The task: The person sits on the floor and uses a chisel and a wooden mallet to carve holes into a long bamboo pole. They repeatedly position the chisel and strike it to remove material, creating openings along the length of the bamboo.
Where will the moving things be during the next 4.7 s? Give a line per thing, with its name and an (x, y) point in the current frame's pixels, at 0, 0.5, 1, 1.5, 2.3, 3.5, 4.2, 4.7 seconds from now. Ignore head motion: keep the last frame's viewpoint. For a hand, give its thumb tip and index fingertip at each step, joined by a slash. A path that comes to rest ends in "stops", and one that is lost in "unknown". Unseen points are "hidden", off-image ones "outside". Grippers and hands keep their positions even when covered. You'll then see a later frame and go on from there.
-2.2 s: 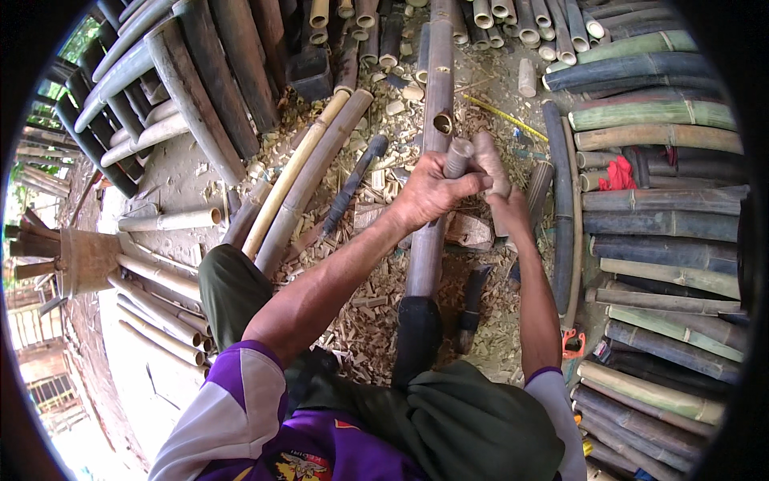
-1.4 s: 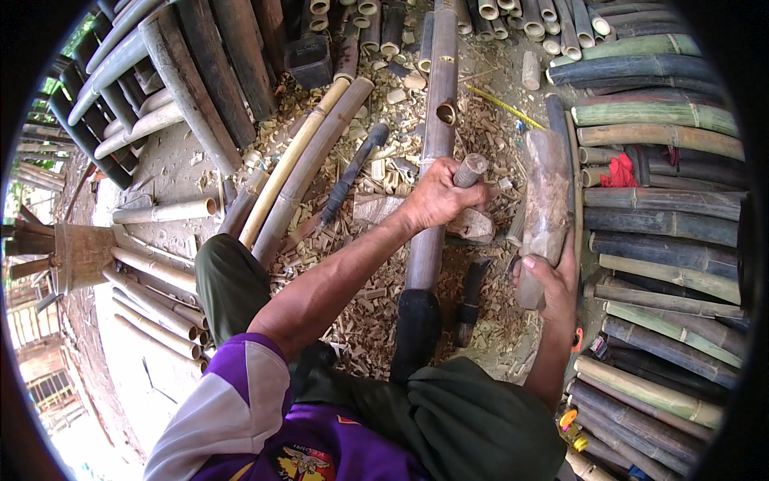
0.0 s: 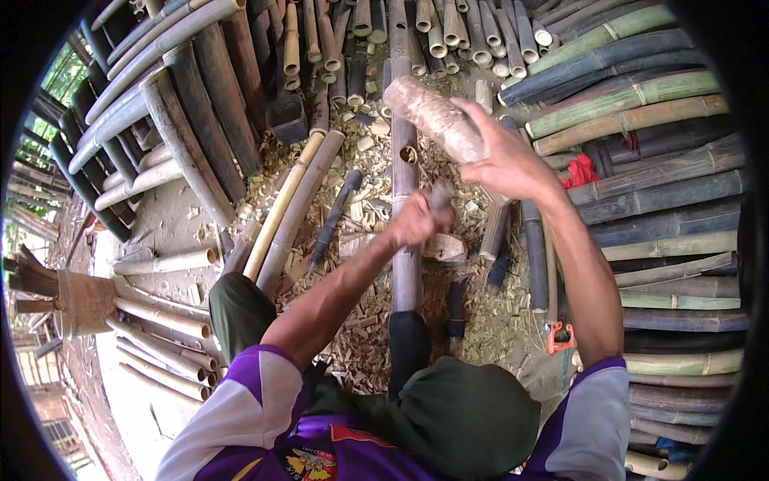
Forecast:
wooden-handled chisel: (437, 201) (432, 196) (438, 193) (450, 230) (444, 198) (436, 334) (442, 322) (454, 306)
wooden club mallet: (442, 125) (534, 199) (576, 174) (486, 135) (550, 188) (508, 318) (517, 311) (580, 308)
left hand: (454, 217)/(454, 218) (457, 205)/(457, 209) (454, 203)/(454, 207) (468, 239)/(461, 240) (464, 209)/(454, 220) (427, 348)/(441, 333) (436, 331)/(441, 316) (449, 312)/(448, 301)
right hand: (471, 180)/(461, 116) (526, 256)/(556, 190) (561, 232)/(597, 162) (489, 189)/(512, 112) (541, 244)/(579, 179) (483, 360)/(494, 345) (493, 362)/(511, 342) (508, 382)/(535, 357)

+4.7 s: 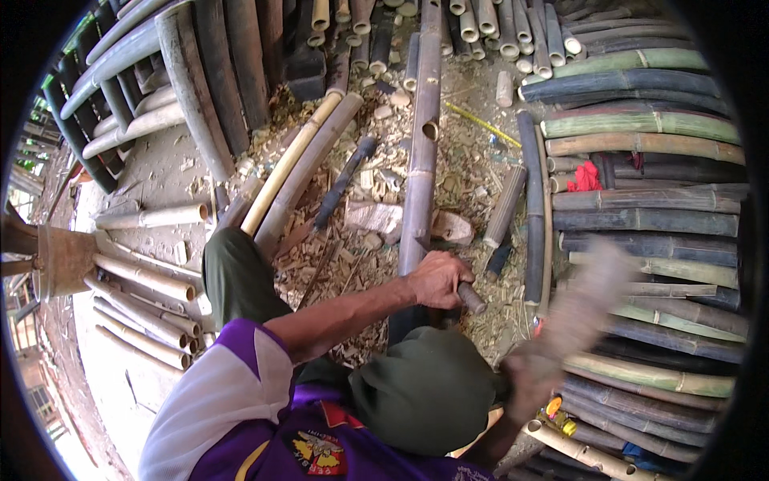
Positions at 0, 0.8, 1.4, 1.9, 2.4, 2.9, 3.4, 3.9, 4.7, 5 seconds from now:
wooden-handled chisel: (463, 290) (477, 281) (455, 316) (462, 299) (456, 319) (458, 321) (471, 305) (470, 303) (477, 187) (476, 173)
wooden club mallet: (579, 310) (590, 348) (539, 324) (509, 302) (555, 321) (534, 323) (595, 410) (517, 353) (549, 287) (664, 242)
left hand: (457, 296)/(457, 285) (466, 282)/(472, 272) (447, 320)/(461, 305) (458, 300)/(463, 287) (449, 326)/(462, 310) (450, 330)/(461, 307) (461, 310)/(471, 295) (459, 309)/(469, 296) (496, 209)/(479, 210) (478, 192)/(475, 195)
right hand: (504, 371)/(532, 350) (534, 370)/(545, 360) (497, 361)/(514, 350) (485, 337)/(514, 322) (514, 355)/(530, 344) (497, 359)/(509, 347) (543, 382)/(552, 371) (504, 378)/(528, 370) (513, 326)/(531, 305) (620, 257)/(623, 243)

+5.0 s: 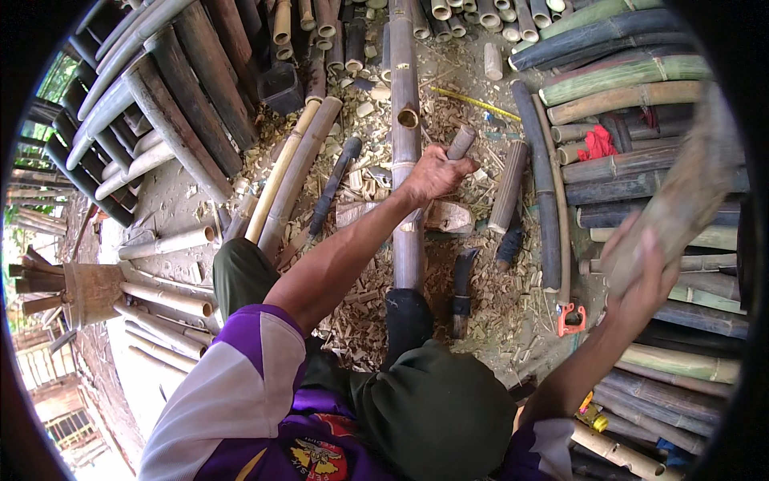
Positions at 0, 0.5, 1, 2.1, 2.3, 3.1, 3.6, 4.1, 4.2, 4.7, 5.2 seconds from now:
wooden-handled chisel: (457, 149) (473, 147) (475, 240) (441, 152) (441, 166) (411, 153) (425, 145) (432, 145) (429, 148) (481, 255) (459, 296)
wooden club mallet: (685, 198) hidden (561, 87) hidden (420, 113) (545, 119) (617, 46) hidden outside (556, 146) (550, 247)
left hand: (463, 169)/(459, 173) (481, 164)/(479, 171) (482, 219)/(470, 226) (465, 168)/(465, 174) (464, 177)/(467, 171) (442, 164)/(425, 180) (441, 155)/(430, 175) (445, 158)/(432, 175) (452, 160)/(441, 178) (478, 256)/(481, 242) (451, 302)/(461, 285)
right hand: (632, 224)/(635, 206) (643, 36)/(641, 35) (557, 149)/(561, 126) (694, 138)/(683, 119) (478, 165)/(493, 135) (541, 187)/(544, 168) (586, 122)/(588, 101) outside (492, 69)/(508, 51) (546, 215)/(552, 183) (537, 303)/(552, 277)

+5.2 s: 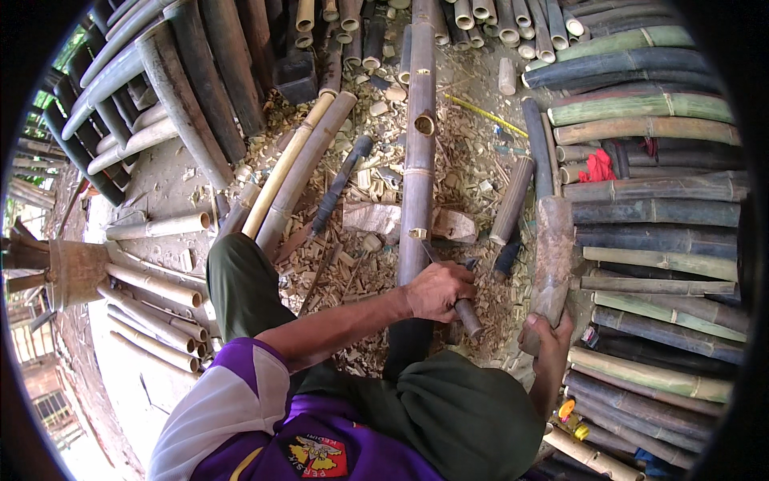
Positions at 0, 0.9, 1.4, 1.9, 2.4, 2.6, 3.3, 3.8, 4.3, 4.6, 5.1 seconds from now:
wooden-handled chisel: (461, 308) (485, 233) (461, 177) (461, 230) (429, 169) (448, 193) (400, 179) (490, 170) hidden hidden hidden
wooden club mallet: (550, 267) (624, 331) (591, 284) (485, 204) (555, 209) (554, 210) (485, 207) (467, 145) (474, 163) stops
small bamboo ring: (373, 243) (373, 243) hidden hidden hidden hidden hidden hidden (389, 185) (393, 181) (402, 185)
left hand: (453, 313)/(463, 297) (494, 249)/(487, 257) (485, 196)/(467, 211) (481, 236)/(482, 227) (459, 185)/(450, 196) (447, 213)/(434, 210) (413, 156)/(411, 160) (479, 157)/(481, 161) (398, 190)/(380, 177) (401, 187)/(388, 181) (417, 195)/(402, 188)
right hand: (535, 319)/(549, 295) (565, 355)/(582, 337) (561, 328)/(561, 314) (521, 275)/(536, 246) (537, 275)/(548, 245) (538, 281)/(547, 253) (474, 234)/(478, 230) (473, 199)/(481, 183) (498, 271)/(512, 254) (518, 378)/(543, 370) (512, 383)/(542, 358)

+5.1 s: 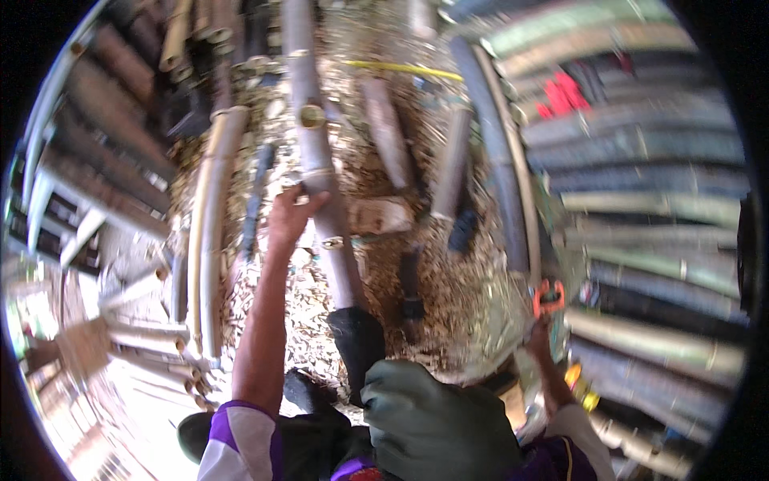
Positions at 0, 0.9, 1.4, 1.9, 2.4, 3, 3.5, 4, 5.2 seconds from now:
long bamboo pole with holes: (315, 142) (315, 142) (319, 139) (311, 143) (344, 168) (304, 31) hidden hidden (320, 314)
left hand: (330, 194)/(318, 188) (316, 352)/(319, 352) (360, 344)/(349, 337) (374, 351)/(346, 347) (416, 400)/(377, 404) (419, 376)/(383, 376) (327, 471)/(244, 439) unknown
right hand: (514, 348)/(543, 316) (512, 300)/(529, 272) (518, 289)/(529, 272) (514, 292)/(522, 285) (356, 236)/(351, 229) (322, 273)/(330, 193) (379, 317)/(387, 191) (456, 349)/(452, 309) (348, 202)/(327, 177)

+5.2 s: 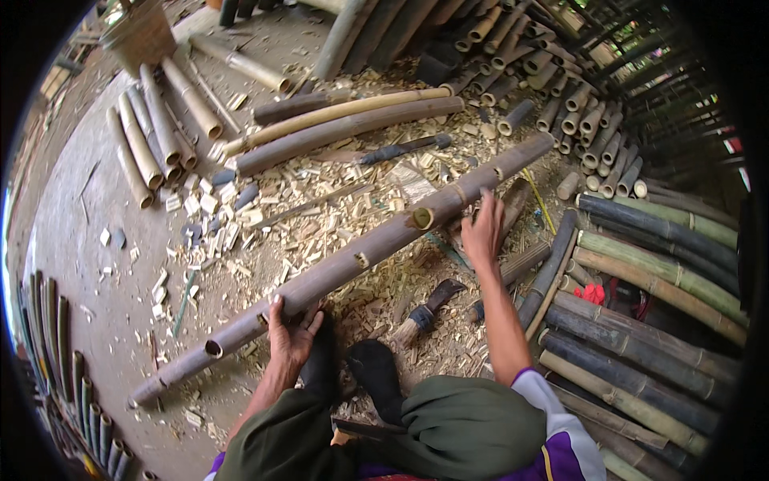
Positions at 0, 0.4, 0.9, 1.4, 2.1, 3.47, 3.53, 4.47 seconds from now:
wooden club mallet: (514, 204) (514, 204) (514, 204) (514, 204) (534, 234) (502, 276) (499, 281) (484, 291)
long bamboo pole with holes: (367, 250) (369, 258) (399, 234) (387, 230) (360, 229) (287, 273) (288, 273) (263, 269)
left hand: (281, 300)/(293, 298) (284, 338)/(263, 299) (336, 278)/(331, 256) (364, 256)/(356, 229) (374, 242)/(367, 227) (251, 299)/(247, 273) (251, 300)/(249, 270) (263, 277)/(259, 263)
right hand: (471, 216)/(481, 192) (470, 275)/(490, 266) (466, 261)/(483, 247) (477, 244)/(494, 238) (533, 244)/(545, 241) (483, 307)/(509, 295) (484, 295)/(515, 273) (464, 240)/(486, 223)

